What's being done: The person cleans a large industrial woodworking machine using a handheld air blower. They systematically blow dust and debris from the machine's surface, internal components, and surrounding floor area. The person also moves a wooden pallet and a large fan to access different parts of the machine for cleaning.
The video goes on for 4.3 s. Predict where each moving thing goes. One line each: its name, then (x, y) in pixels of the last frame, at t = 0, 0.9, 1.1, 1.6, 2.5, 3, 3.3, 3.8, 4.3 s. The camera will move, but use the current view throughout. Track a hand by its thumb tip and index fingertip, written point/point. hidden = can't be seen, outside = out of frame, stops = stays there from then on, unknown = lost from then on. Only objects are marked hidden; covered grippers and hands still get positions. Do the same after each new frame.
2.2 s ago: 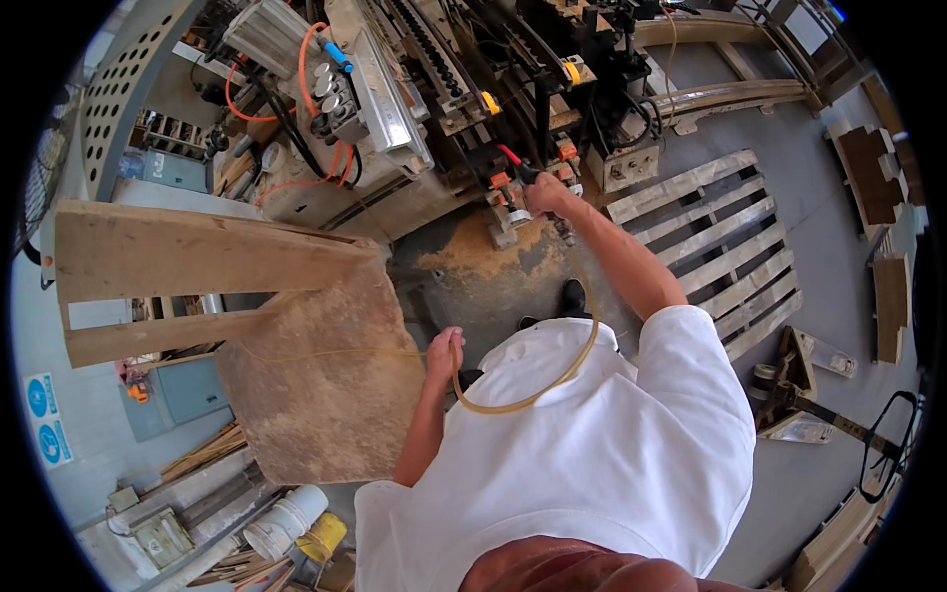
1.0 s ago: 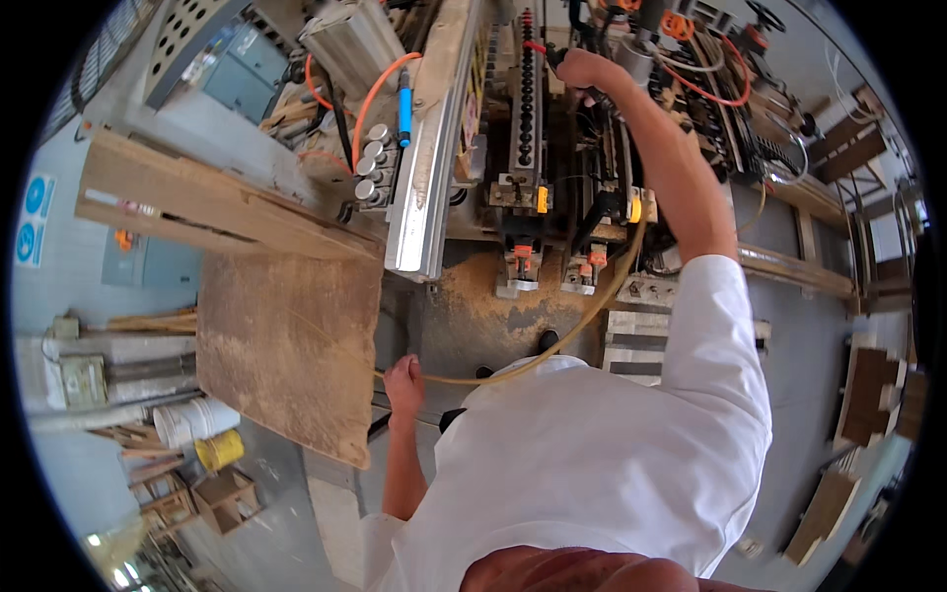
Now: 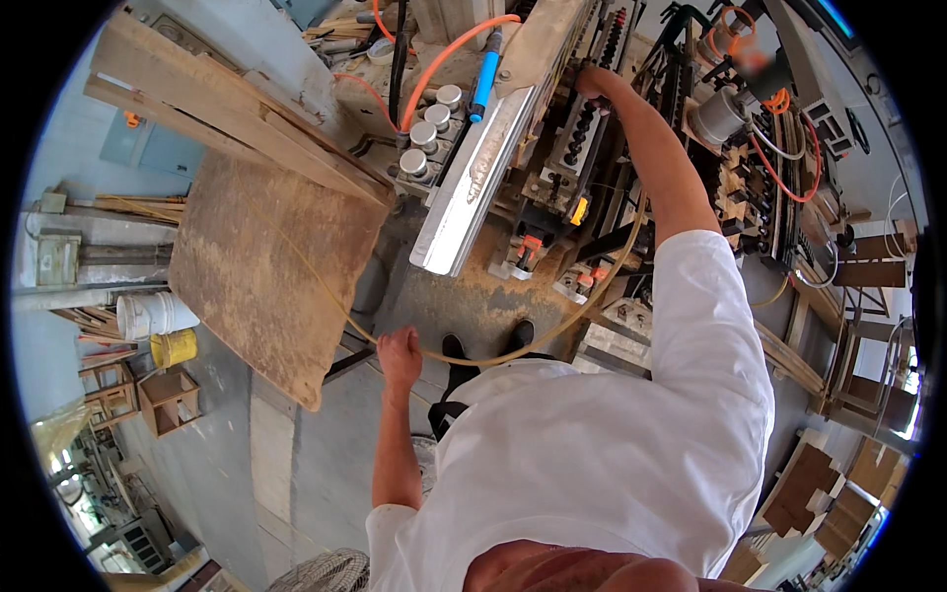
black air blow gun with red nozzle: (584, 68) (631, 90) (633, 85) (641, 126) (619, 308) (638, 324) (657, 284) (657, 314) (644, 312)
yellow air hose: (518, 354) (520, 371) (519, 395) (510, 391) (446, 450) (476, 451) (502, 484) (521, 476) (513, 484)
left hand: (413, 336)/(414, 332) (415, 335)/(418, 332) (412, 339)/(414, 336) (405, 360)/(406, 356) (399, 371)/(403, 368) (408, 377)/(409, 372) (501, 429)/(501, 419) (530, 440)/(527, 429) (527, 437)/(526, 428)
right hand: (574, 85)/(579, 86) (626, 99)/(633, 114) (626, 103)/(629, 118) (631, 141)/(631, 149) (602, 317)/(604, 326) (626, 325)/(620, 333) (647, 291)/(641, 299) (639, 308)/(633, 311) (630, 312)/(625, 317)

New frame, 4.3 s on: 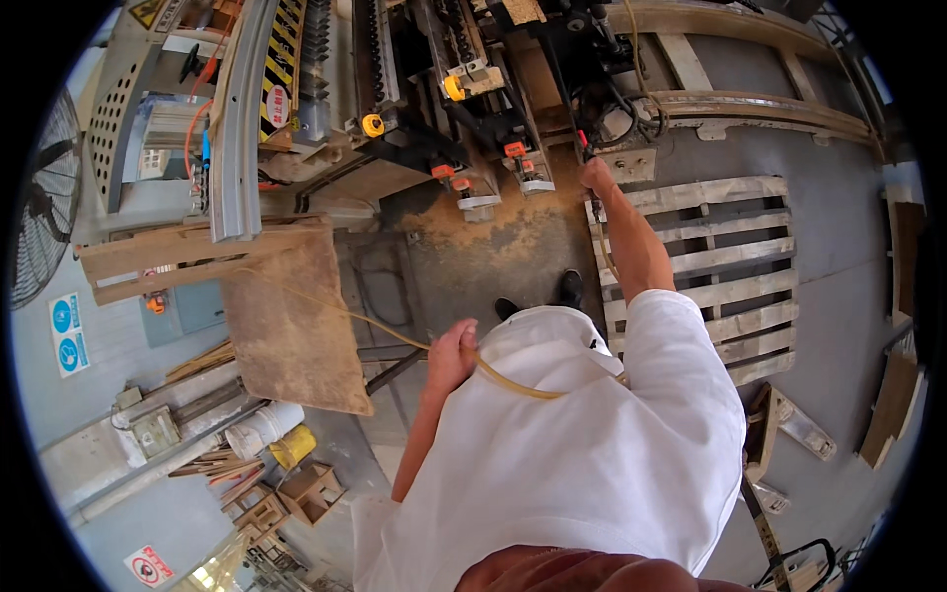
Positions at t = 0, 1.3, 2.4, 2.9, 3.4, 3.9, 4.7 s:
black air blow gun with red nozzle: (587, 155) (622, 152) (657, 145) (595, 148) (569, 56) (545, 19) outside
yellow air hose: (540, 395) (561, 390) (563, 383) (572, 391) (565, 387) (553, 392) (571, 333)
left hand: (472, 333)/(474, 326) (477, 327)/(479, 320) (478, 325)/(480, 318) (482, 323)/(484, 315) (484, 317)/(487, 310) (462, 341)/(466, 334) (469, 305)/(472, 301)
right hand: (573, 166)/(575, 173) (613, 171)/(615, 177) (645, 157)/(653, 162) (590, 163)/(598, 177) (563, 73)/(573, 88) (551, 35)/(561, 47) (573, 3)/(582, 6)

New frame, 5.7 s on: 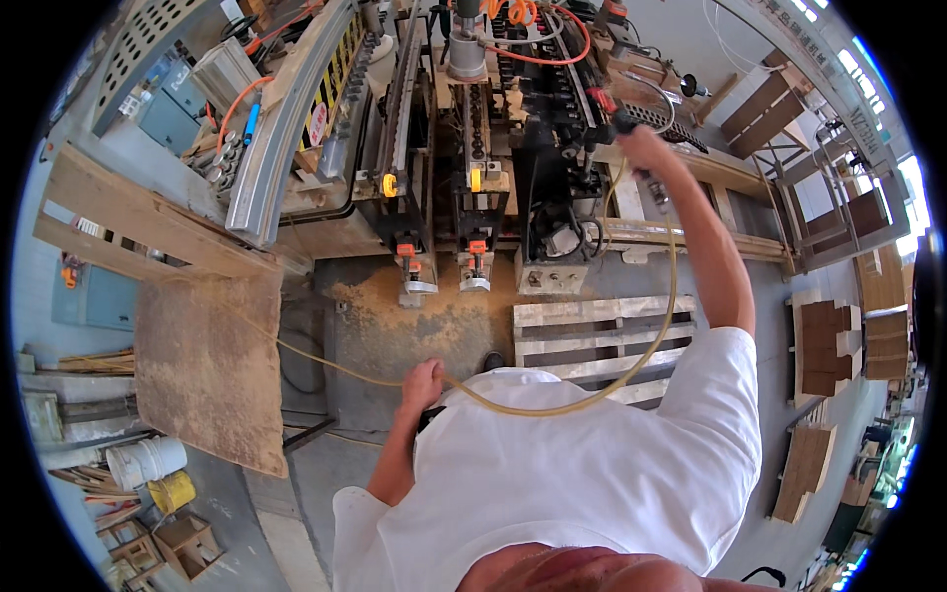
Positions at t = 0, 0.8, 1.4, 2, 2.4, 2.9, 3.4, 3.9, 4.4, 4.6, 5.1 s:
black air blow gun with red nozzle: (623, 123) (536, 89) (559, 118) (553, 82) (537, 75) (535, 107) (522, 158) (520, 156) (427, 270) (381, 263) (359, 218)
yellow air hose: (547, 413) (513, 410) (512, 422) (511, 362) (520, 360) (528, 401) (519, 421) (505, 439) (486, 448) (468, 448) (439, 464)
left hand: (440, 366)/(440, 363) (418, 387)/(420, 384) (411, 394)/(413, 391) (427, 383)/(427, 381) (431, 384)/(432, 380) (422, 384)/(423, 381) (412, 386)/(415, 383) (399, 408)/(402, 406) (383, 427)/(385, 422) (376, 435)/(378, 430) (384, 452)/(384, 444)
right hand: (623, 144)/(633, 151) (538, 107)/(546, 109) (560, 136)/(572, 149) (556, 93)/(561, 94) (544, 93)/(550, 91) (542, 125)/(555, 136) (525, 172)/(542, 185) (517, 178)/(537, 182) (439, 282)/(449, 276) (397, 277)/(403, 262) (369, 247)/(371, 232)

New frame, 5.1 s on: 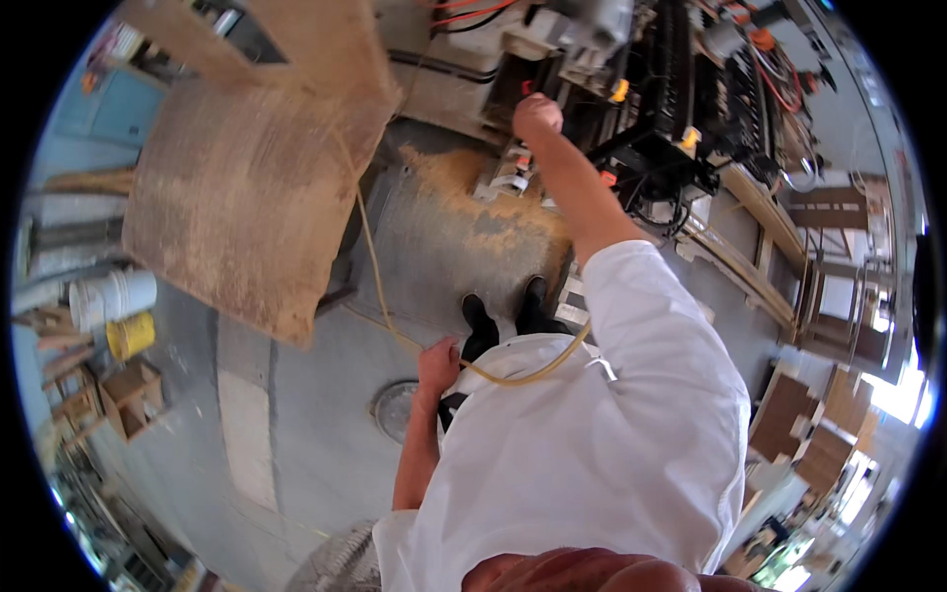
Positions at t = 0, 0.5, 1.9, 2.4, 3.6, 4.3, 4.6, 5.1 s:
black air blow gun with red nozzle: (530, 95) (550, 177) (662, 151) hidden (639, 108) (623, 37) (613, 39) (620, 50)
yellow air hose: (525, 380) (527, 371) (610, 313) (620, 298) (510, 321) (512, 187) (489, 193) (500, 211)
left hand: (455, 350)/(456, 342) (448, 330)/(449, 321) (536, 273)/(534, 271) (530, 297)/(528, 294) (468, 261)/(468, 264) (453, 283)/(448, 278) (420, 299)/(418, 294) (444, 297)/(435, 295)
right hand: (528, 127)/(533, 114) (561, 204)/(569, 193) (668, 137)/(663, 139) (668, 125)/(664, 127) (624, 116)/(620, 122) (616, 46)/(623, 49) (607, 51)/(605, 56) (607, 58)/(606, 63)

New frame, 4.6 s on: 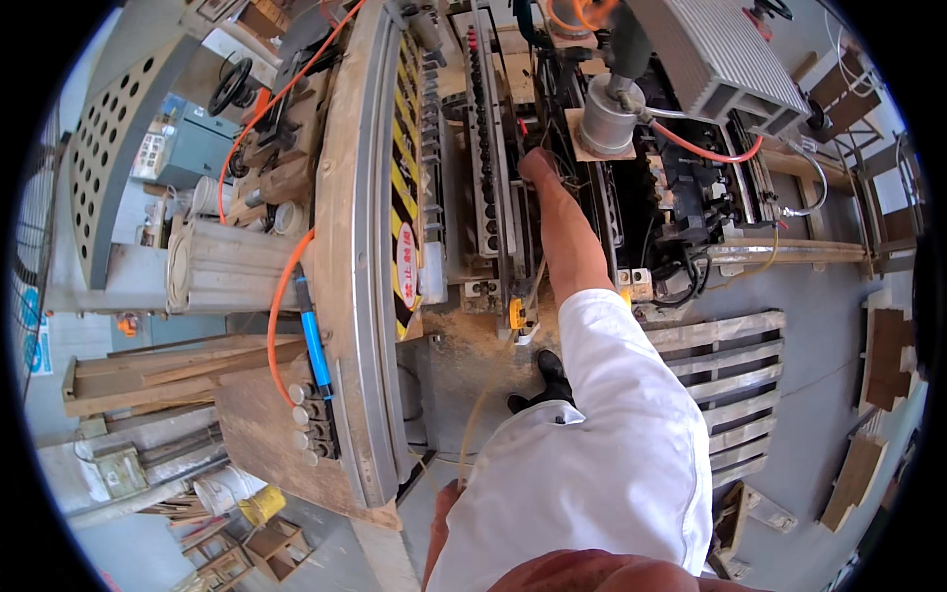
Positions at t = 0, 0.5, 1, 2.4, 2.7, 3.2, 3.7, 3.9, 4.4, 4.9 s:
black air blow gun with red nozzle: (527, 142) (541, 151) (551, 182) (497, 225) (514, 174) (505, 174) (466, 289) (485, 322) (596, 445) (591, 542)
yellow air hose: (476, 407) (493, 415) (540, 441) (553, 495) (569, 482) (557, 473) (547, 539) (545, 559) (534, 589) (515, 577)
left hand: (465, 485)/(464, 478) (483, 479)/(479, 473) (490, 470)/(487, 461) (499, 483)/(498, 473) (504, 474)/(503, 466) (509, 464)/(506, 456) (508, 497)/(508, 490) (500, 511)/(500, 506) (500, 519)/(500, 516) (499, 527)/(501, 520)
right hand: (529, 165)/(531, 169) (532, 173)/(536, 178) (546, 202)/(553, 211) (490, 230)/(497, 226) (507, 179)/(506, 171) (494, 185)/(495, 175) (470, 305)/(484, 301) (490, 338)/(499, 338) (587, 452)/(586, 459) (601, 534)/(595, 538)

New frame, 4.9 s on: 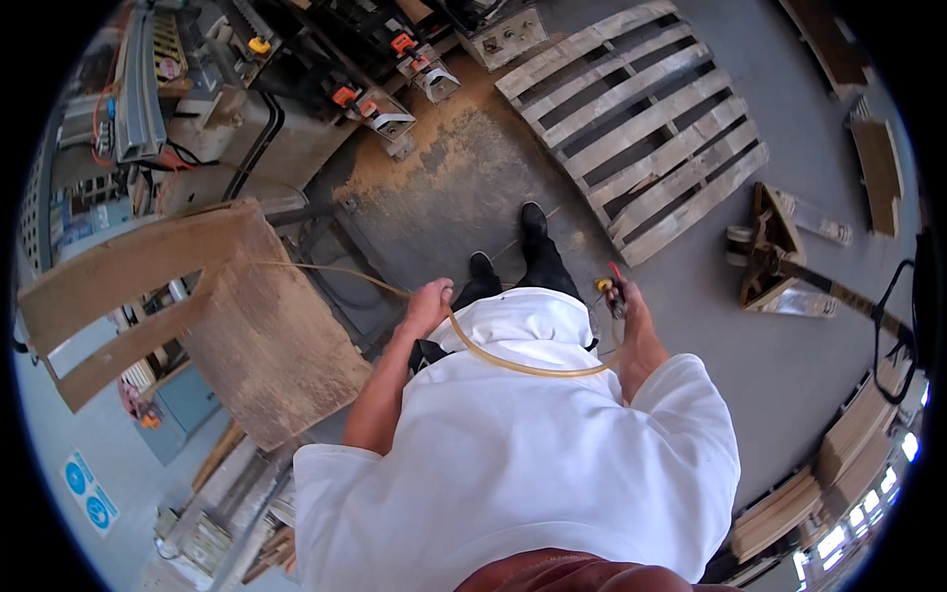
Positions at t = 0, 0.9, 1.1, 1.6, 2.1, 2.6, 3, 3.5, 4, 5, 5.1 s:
black air blow gun with red nozzle: (617, 290) (548, 272) (525, 253) (421, 269) (538, 206) (653, 274) (682, 212) (701, 202) (672, 192) (230, 298) (230, 298)
yellow air hose: (540, 371) (505, 365) (536, 340) (526, 378) (548, 339) (557, 334) (559, 333) (568, 292) (568, 300) (235, 441) (249, 432)
left hand: (450, 291)/(451, 284) (424, 320)/(427, 312) (429, 319)/(431, 311) (444, 364)/(442, 356) (456, 330)/(457, 323) (456, 302)/(456, 296) (448, 300)/(448, 296) (461, 309)/(459, 303) (469, 312)/(466, 306) (267, 455)/(258, 457) (305, 443)/(297, 441)
right hand: (621, 274)/(617, 280) (553, 256)/(550, 266) (534, 256)/(538, 257) (440, 273)/(438, 261) (539, 215)/(543, 210) (633, 262)/(630, 268) (673, 207)/(666, 213) (685, 194)/(681, 198) (656, 181)/(652, 183) (347, 274)/(346, 264) (414, 243)/(415, 239)

